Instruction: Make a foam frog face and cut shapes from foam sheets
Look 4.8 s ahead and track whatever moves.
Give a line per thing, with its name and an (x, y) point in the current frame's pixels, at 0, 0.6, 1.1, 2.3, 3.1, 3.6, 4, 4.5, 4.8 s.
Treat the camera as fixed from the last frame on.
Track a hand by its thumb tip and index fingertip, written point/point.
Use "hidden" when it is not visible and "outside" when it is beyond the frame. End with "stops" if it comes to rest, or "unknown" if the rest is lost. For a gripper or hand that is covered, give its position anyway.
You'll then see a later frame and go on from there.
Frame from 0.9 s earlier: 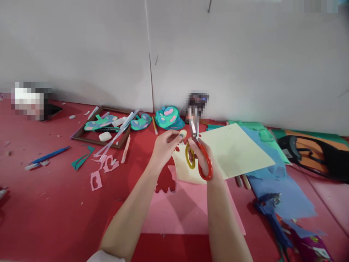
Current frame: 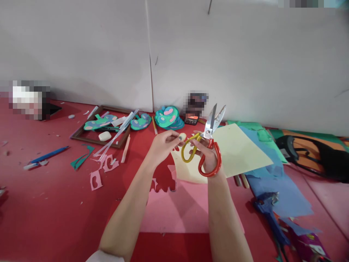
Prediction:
red and yellow handled scissors: (207, 139) (204, 138) (204, 138) (203, 138) (204, 138) (196, 141) (186, 166) (181, 168) (182, 168)
small pale yellow foam piece: (183, 136) (184, 143) (185, 143) (185, 138) (186, 137) (180, 134) (181, 135) (176, 144) (178, 143)
left hand: (183, 138)/(183, 138) (189, 147)/(189, 148) (188, 145)/(189, 146) (187, 138)/(187, 140) (190, 139)/(188, 139) (180, 137)/(181, 135) (181, 138)/(181, 136) (178, 147)/(177, 146) (178, 146)/(178, 144)
right hand: (195, 140)/(195, 132) (191, 144)/(193, 131) (191, 143)/(193, 132) (190, 141)/(192, 131) (191, 140)/(194, 131) (190, 143)/(186, 138) (178, 166)/(177, 164) (177, 172)/(176, 160) (178, 172)/(177, 160)

